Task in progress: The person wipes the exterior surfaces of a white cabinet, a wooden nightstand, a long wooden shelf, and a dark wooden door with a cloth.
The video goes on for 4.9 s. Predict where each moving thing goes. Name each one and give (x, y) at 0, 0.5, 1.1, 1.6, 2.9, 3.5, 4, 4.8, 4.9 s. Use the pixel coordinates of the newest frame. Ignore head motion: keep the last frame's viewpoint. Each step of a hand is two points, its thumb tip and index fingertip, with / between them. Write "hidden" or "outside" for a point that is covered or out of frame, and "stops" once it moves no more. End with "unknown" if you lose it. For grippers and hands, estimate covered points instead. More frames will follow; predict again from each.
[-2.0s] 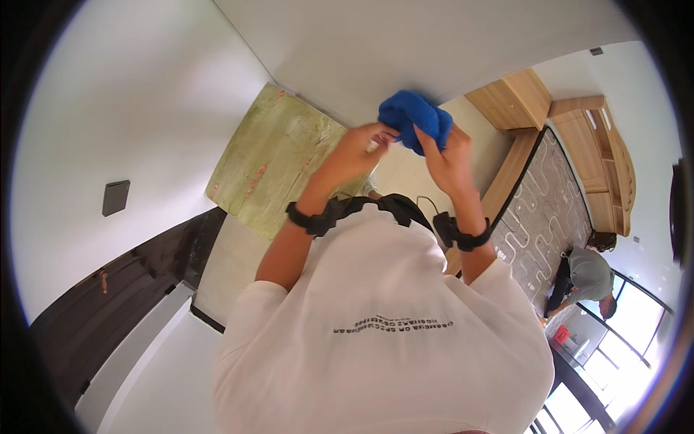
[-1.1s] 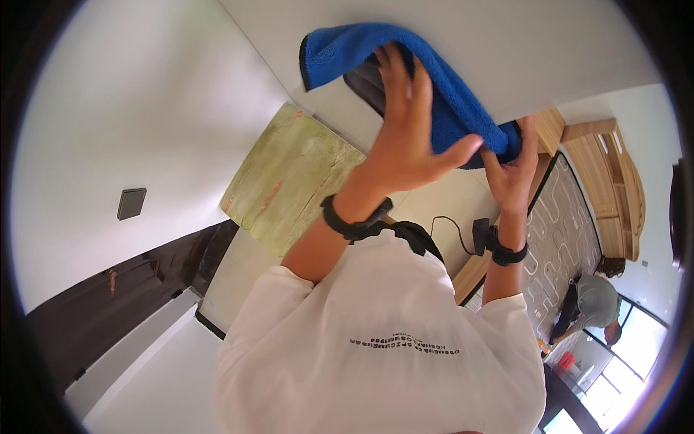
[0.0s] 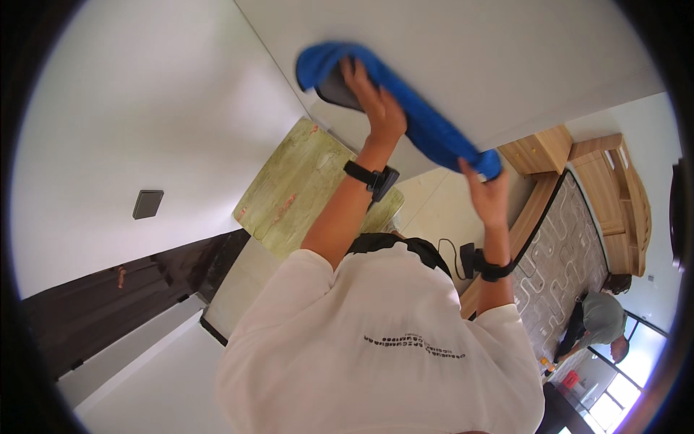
blue cleaning cloth: (412, 111) (404, 119) (432, 151) (443, 136) (452, 119) (476, 149) (492, 125) (558, 64) (574, 34)
left hand: (384, 83)/(356, 58) (363, 82)/(337, 68) (425, 173)/(433, 143) (417, 154)/(432, 133) (445, 142)/(450, 121) (474, 183)/(481, 163) (483, 141)/(485, 110) unknown
right hand: (463, 160)/(467, 159) (449, 169)/(451, 170) (465, 171)/(465, 159) (488, 150)/(497, 135) (489, 148)/(501, 123) (495, 125)/(503, 101) (500, 124)/(493, 105) (565, 56)/(565, 45) (584, 32)/(583, 20)

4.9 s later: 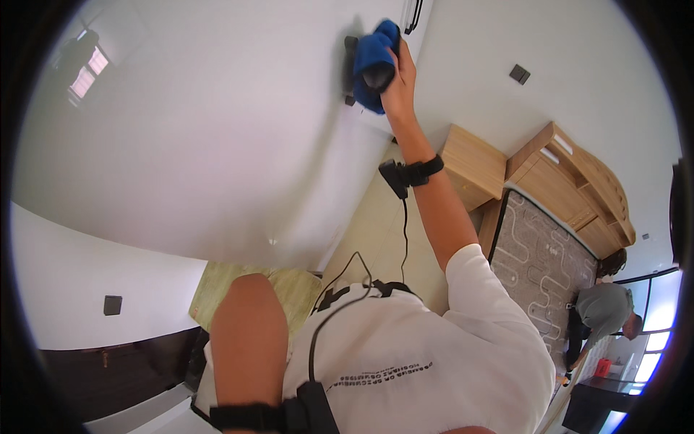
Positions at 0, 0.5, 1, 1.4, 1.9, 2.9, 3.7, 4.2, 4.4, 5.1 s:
blue cleaning cloth: (374, 65) (359, 63) (371, 70) (372, 95) (359, 88) (458, 260) (433, 271) (439, 277) (448, 275) (457, 263)
white cabinet door with black handle: (244, 136) (244, 136) (244, 136) (244, 136) (244, 136) (320, 215) (329, 253) (340, 252) (351, 254) (361, 244)
left hand: outside (204, 432)/(223, 430) (337, 137)/(337, 140) (367, 106)/(350, 84) (373, 102)/(366, 90) (464, 254)/(434, 274) (420, 287)/(403, 290) (424, 290)/(416, 284) (437, 286)/(420, 284) (446, 269)/(432, 280)
right hand: (382, 54)/(383, 37) (358, 49)/(361, 30) (376, 47)/(373, 36) (372, 79)/(367, 65) (365, 73)/(360, 64) (460, 246)/(451, 238) (437, 269)/(426, 260) (449, 278)/(437, 260) (447, 272)/(438, 262) (453, 260)/(459, 254)

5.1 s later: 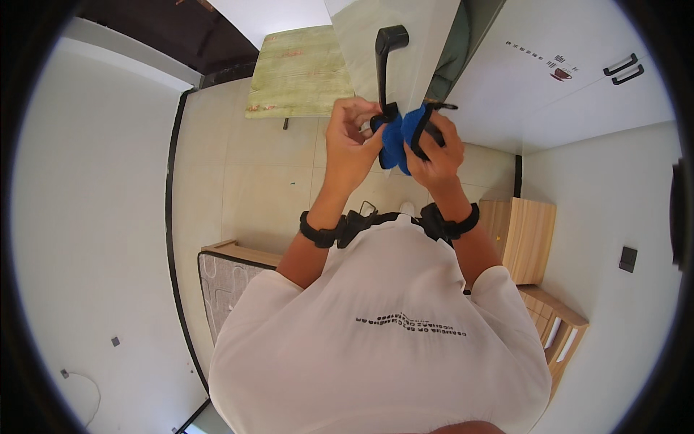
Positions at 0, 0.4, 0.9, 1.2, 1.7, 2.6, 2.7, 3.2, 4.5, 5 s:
blue cleaning cloth: (401, 136) (378, 120) (389, 128) (406, 107) (424, 125) (436, 94) (449, 87) (464, 92) (475, 94) (492, 50)
white cabinet door with black handle: (385, 71) (368, 54) (323, 51) (352, 29) (392, 10) outside outside outside (447, 48) (427, 31)
left hand: (389, 125)/(369, 105) (335, 88)/(315, 85) (366, 110)/(336, 90) (390, 69)/(364, 60) (430, 99)/(426, 76) (462, 75)/(476, 58) (470, 70)/(481, 54) (484, 63)/(487, 54) (438, 105)/(480, 95) (454, 88)/(481, 79)
right hand: (404, 134)/(410, 124) (404, 128)/(408, 110) (384, 144)/(401, 112) (403, 120)/(427, 98) (423, 136)/(443, 127) (439, 91)/(469, 80) (443, 88)/(475, 78) (486, 102)/(497, 83) (511, 97)/(537, 95) (547, 41)/(583, 60)

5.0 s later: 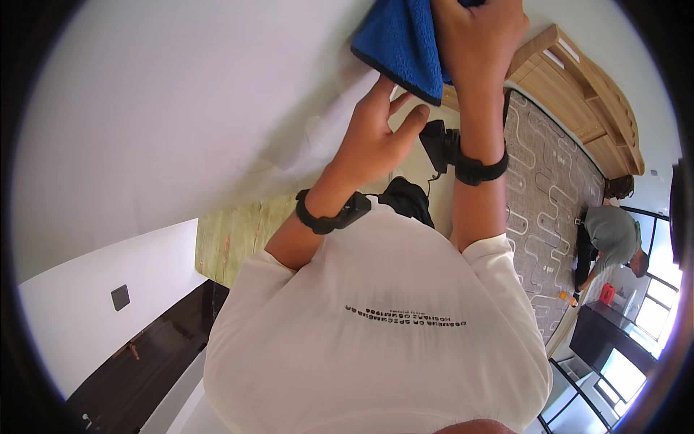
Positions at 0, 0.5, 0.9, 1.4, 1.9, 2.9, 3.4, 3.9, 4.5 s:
blue cleaning cloth: (407, 43) (437, 76) (420, 120) (418, 140) (421, 124) (405, 149) (408, 115) (402, 139) (398, 138)
white cabinet door with black handle: (276, 98) (276, 98) (276, 98) (276, 98) (276, 98) (276, 98) (179, 76) (311, 155) (322, 157)
left hand: (427, 110)/(423, 74) (425, 139)/(428, 118) (409, 168)/(411, 148) (400, 178)/(405, 153) (386, 174)/(394, 137) (428, 117)/(428, 76) (463, 82)/(424, 3) (461, 113)/(491, 100) (450, 95)/(421, 64)
right hand: outside (469, 46)/(513, 18) (429, 102)/(460, 93) (443, 122)/(466, 112) (423, 98)/(457, 87) (410, 122)/(428, 113) (413, 118)/(414, 90) (395, 132)/(392, 129) (389, 129)/(384, 128)

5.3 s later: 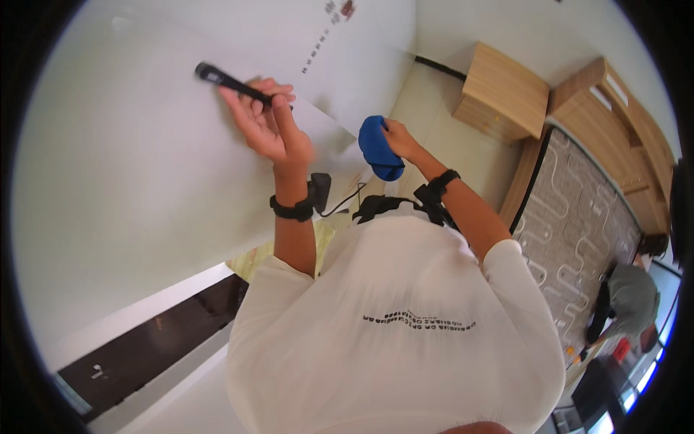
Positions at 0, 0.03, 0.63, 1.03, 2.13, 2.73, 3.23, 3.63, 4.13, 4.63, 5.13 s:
blue cleaning cloth: (378, 148) (377, 141) (277, 53) (336, 61) outside outside outside outside outside outside outside
white cabinet door with black handle: (195, 163) (191, 159) (174, 170) (170, 159) stops
left hand: (275, 98)/(215, 89) (267, 93)/(211, 84) (243, 91)/(208, 74) (328, 110)/(332, 102) outside outside outside outside (381, 3)/outside outside outside
right hand: (376, 126)/(375, 125) (376, 120)/(374, 120) (277, 79)/(276, 51) (334, 45)/(334, 44) outside outside outside outside outside outside outside

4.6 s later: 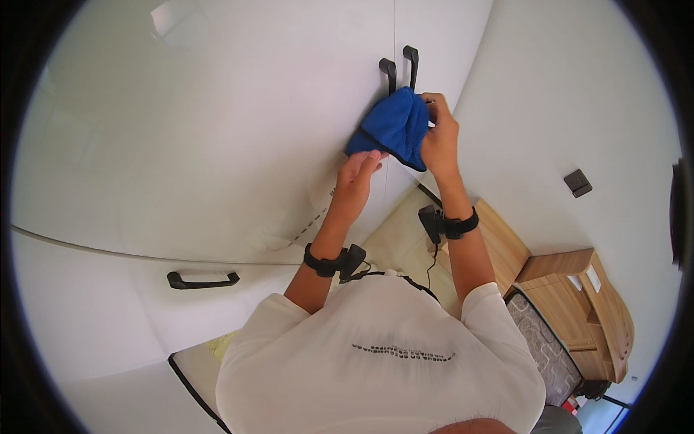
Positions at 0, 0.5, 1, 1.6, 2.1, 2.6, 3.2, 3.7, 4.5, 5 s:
blue cleaning cloth: (394, 128) (396, 134) (427, 57) (412, 120) (393, 87) (394, 127) (398, 140) (396, 132) (389, 167) (404, 151)
left hand: (373, 154)/(383, 152) (393, 157)/(398, 149) (390, 136)/(388, 102) (389, 143)/(383, 110) (376, 149)/(365, 110) (389, 174)/(376, 136) (387, 179)/(383, 147) (398, 175)/(387, 138) (379, 209)/(372, 175) (374, 180)/(371, 148)
right hand: (417, 116)/(419, 99) (404, 138)/(410, 116) (414, 62)/(437, 36) (414, 111)/(424, 106) (384, 75)/(413, 85) (393, 117)/(408, 115) (402, 126)/(404, 123) (395, 119)/(400, 113) (387, 168)/(395, 163) (402, 152)/(410, 143)

